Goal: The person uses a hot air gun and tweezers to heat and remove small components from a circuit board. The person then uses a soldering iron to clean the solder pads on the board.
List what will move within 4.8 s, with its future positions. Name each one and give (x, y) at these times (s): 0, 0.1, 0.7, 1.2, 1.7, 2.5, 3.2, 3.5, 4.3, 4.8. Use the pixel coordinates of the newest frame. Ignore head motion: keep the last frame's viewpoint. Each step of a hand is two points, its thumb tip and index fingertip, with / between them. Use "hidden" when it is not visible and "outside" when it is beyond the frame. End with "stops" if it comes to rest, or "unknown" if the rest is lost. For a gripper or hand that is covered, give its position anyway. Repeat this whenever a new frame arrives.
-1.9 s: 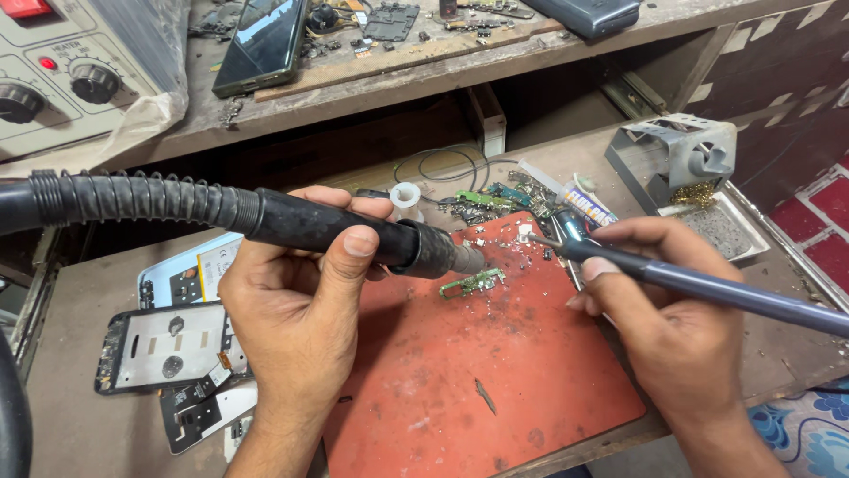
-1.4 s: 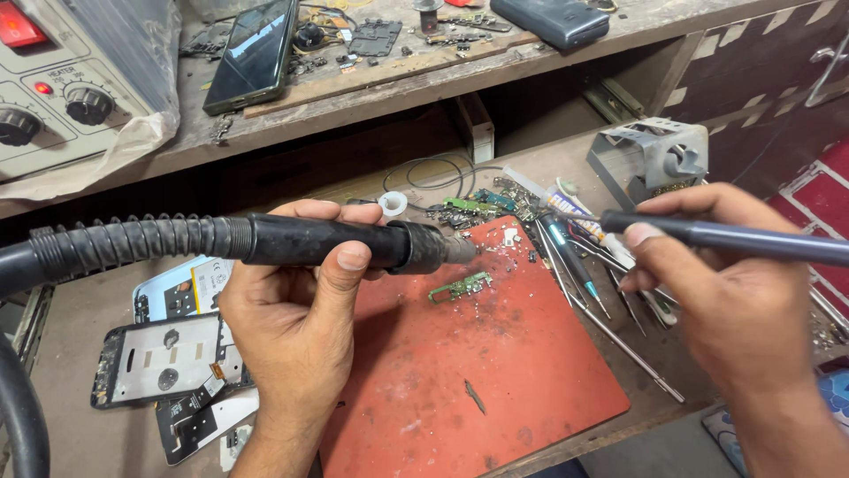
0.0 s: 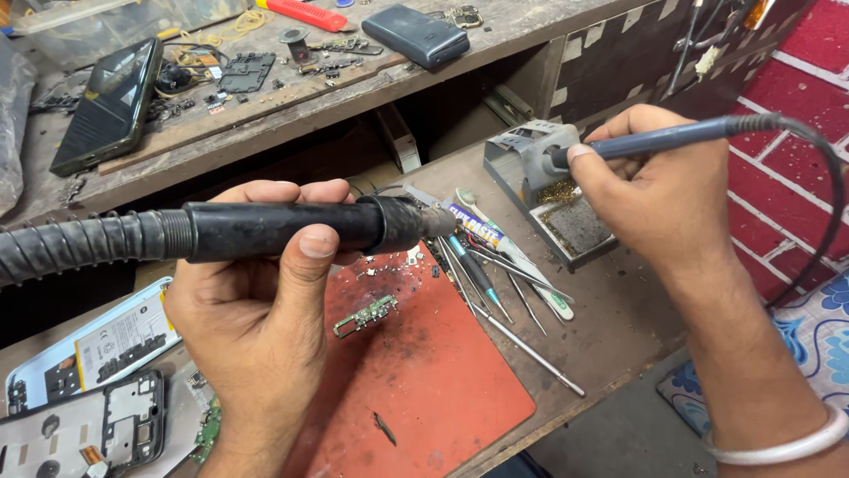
black hot air gun: (285, 228) (283, 228) (244, 257) (220, 278) (227, 295) (223, 295) (223, 296) (223, 296) (225, 297) (230, 297)
metal tweezers: (523, 274) (523, 274) (522, 269) (543, 236) (482, 238) (490, 248) stops
left hand: (323, 222)/(286, 189) (324, 225)/(287, 192) (279, 251)/(248, 219) (258, 274)/(224, 243) (259, 288)/(228, 259) (253, 288)/(225, 261) (254, 288)/(226, 262) (254, 289)/(225, 261) (254, 290)/(226, 261) (262, 290)/(232, 261)
right hand: (583, 146)/(596, 147) (578, 153)/(593, 153) (539, 285)/(558, 273) (569, 256)/(571, 242) (502, 239)/(491, 222) (505, 247)/(503, 236) (505, 250)/(504, 239) stops

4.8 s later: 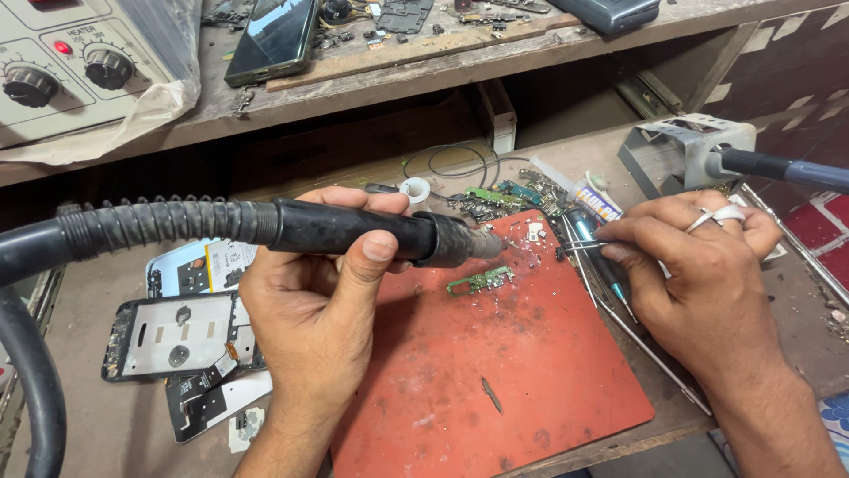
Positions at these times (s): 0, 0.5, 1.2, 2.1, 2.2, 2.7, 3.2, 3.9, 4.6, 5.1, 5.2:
metal tweezers: (606, 243) (560, 248) (540, 261) (536, 265) (535, 265) (536, 266) (536, 265) (535, 266) (544, 259) (545, 264) (544, 268)
tiny metal connector component: (560, 254) (525, 261) (507, 274) stops
right hand: (612, 247)/(610, 239) (583, 247)/(570, 239) (588, 259)/(556, 253) (582, 257)/(548, 253) (582, 258)/(548, 254) (578, 260)/(548, 256) (566, 262)/(548, 255) (574, 262)/(552, 256) (578, 260)/(565, 255) (570, 266)/(565, 266) (571, 267)/(566, 269)

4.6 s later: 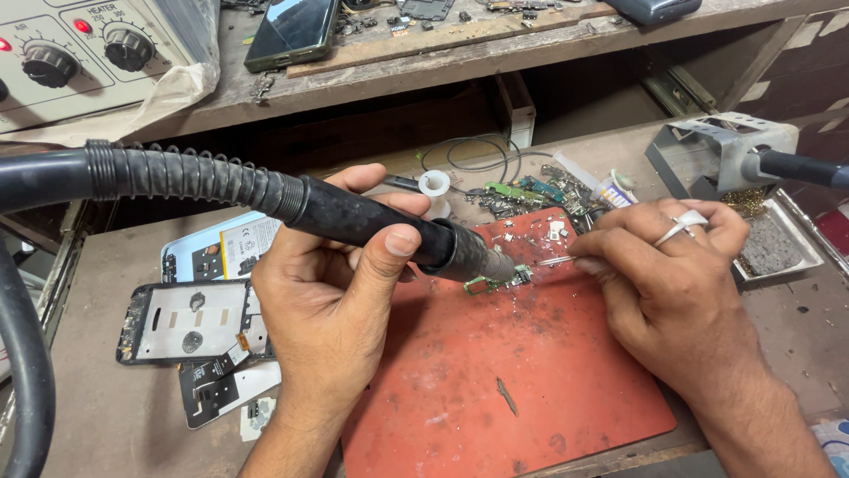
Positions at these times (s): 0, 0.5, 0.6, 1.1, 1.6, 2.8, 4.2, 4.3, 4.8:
black hot air gun: (367, 222) (370, 224) (371, 223) (369, 224) (365, 222) (322, 209) (358, 224) stops
metal tweezers: (562, 259) (563, 264) (561, 267) (560, 269) (561, 270) (528, 270) (557, 274) stops
left hand: (409, 228)/(376, 173) (410, 231)/(378, 177) (410, 230)/(381, 178) (409, 231)/(380, 177) (403, 227)/(374, 176) (356, 197)/(327, 157) (394, 224)/(366, 175) stops
right hand: (598, 261)/(584, 255) (589, 267)/(584, 267) (589, 268)/(584, 270) (584, 269)/(582, 271) (586, 270)/(584, 271) (556, 277)/(533, 268) (581, 276)/(578, 276) stops

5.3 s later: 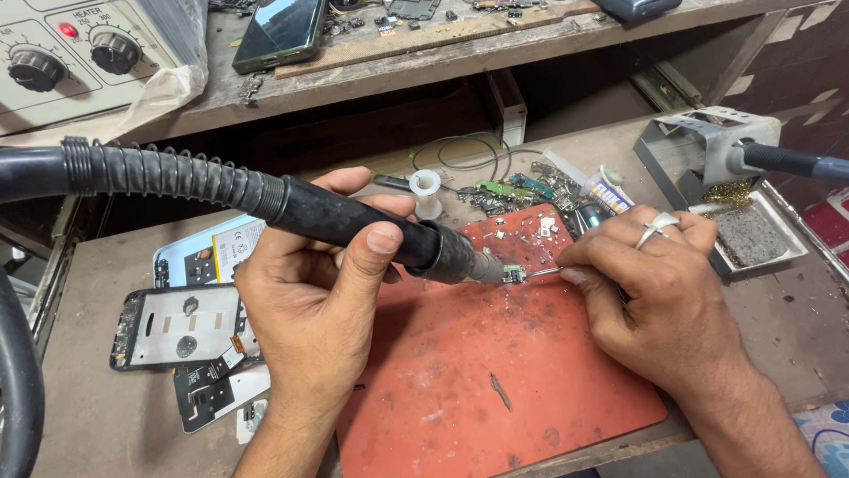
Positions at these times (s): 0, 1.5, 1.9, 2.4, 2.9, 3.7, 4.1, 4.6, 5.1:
black hot air gun: (352, 224) (350, 223) (350, 224) (355, 226) (353, 228) (396, 211) (385, 155) (408, 139) (401, 150)
metal tweezers: (550, 271) (545, 267) (545, 269) (545, 266) (543, 266) (546, 250) (535, 251) stops
left hand: (390, 224)/(361, 177) (389, 225)/(359, 175) (388, 224)/(356, 175) (392, 228)/(359, 179) (391, 229)/(358, 179) (449, 227)/(402, 153) (438, 165)/(396, 96) (461, 149)/(429, 83) (455, 159)/(419, 92)
right hand: (576, 271)/(570, 272) (567, 270)/(565, 267) (571, 270)/(567, 270) (570, 269)/(564, 266) (569, 270)/(561, 265) (573, 259)/(566, 251) (556, 256)/(552, 252) stops

